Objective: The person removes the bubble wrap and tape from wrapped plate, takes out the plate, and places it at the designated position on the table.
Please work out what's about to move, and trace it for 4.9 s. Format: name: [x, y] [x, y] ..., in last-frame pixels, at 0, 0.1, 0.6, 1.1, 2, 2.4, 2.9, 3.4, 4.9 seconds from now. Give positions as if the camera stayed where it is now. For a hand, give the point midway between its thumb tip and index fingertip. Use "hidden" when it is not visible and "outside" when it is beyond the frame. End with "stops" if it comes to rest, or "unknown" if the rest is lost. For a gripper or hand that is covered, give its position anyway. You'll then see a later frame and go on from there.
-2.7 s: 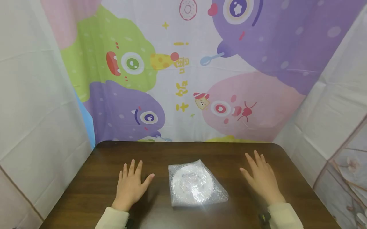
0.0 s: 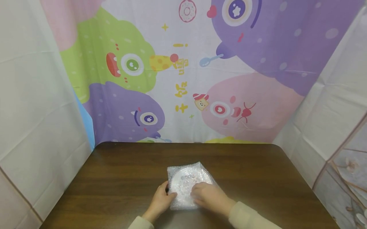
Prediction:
right hand: [192, 193] [192, 194] [192, 194] [195, 199] [196, 197] [195, 197] [195, 194] [193, 191] [193, 185]

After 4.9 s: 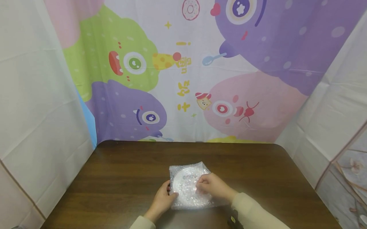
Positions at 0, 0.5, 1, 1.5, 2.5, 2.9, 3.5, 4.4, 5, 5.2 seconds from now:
clear bubble wrap sheet with tape: [194, 187] [194, 187] [195, 186] [195, 186] [194, 181] [194, 180] stops
right hand: [195, 184] [196, 180] [196, 174] [197, 166] [196, 152] [194, 151] [191, 155] [188, 165] stops

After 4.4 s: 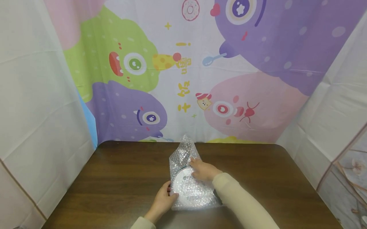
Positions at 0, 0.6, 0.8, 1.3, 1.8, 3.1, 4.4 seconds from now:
right hand: [189, 165] [189, 166] [190, 165] [197, 169] [205, 178] [209, 190] [211, 189]

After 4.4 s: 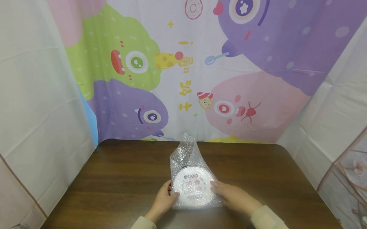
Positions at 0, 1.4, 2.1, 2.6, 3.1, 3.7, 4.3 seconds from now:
clear bubble wrap sheet with tape: [194, 179] [196, 178] [197, 178] [197, 178] [199, 177] stops
right hand: [212, 188] [218, 177] [224, 175] [226, 175] [229, 177] [231, 178] [232, 158]

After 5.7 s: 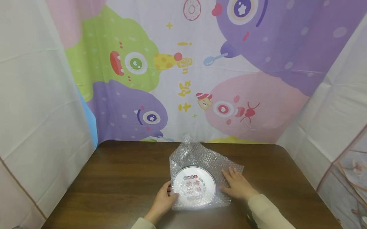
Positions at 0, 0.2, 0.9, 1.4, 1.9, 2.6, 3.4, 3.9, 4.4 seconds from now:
clear bubble wrap sheet with tape: [201, 177] [201, 177] [200, 178] [200, 178] [200, 180] [200, 183] [200, 186] stops
left hand: [173, 184] [173, 184] [175, 183] [178, 185] [182, 196] [183, 208] [188, 214] [187, 211] [189, 197]

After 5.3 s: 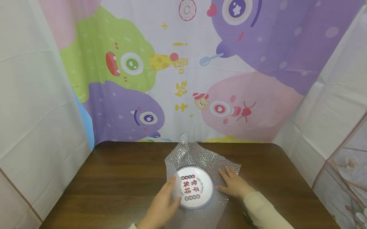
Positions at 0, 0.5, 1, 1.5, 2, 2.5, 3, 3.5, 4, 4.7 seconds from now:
clear bubble wrap sheet with tape: [196, 186] [192, 187] [189, 188] stops
left hand: [176, 183] [158, 177] [141, 180] [138, 186] [140, 191] [141, 186] [151, 175] [167, 170] [170, 177] [171, 183]

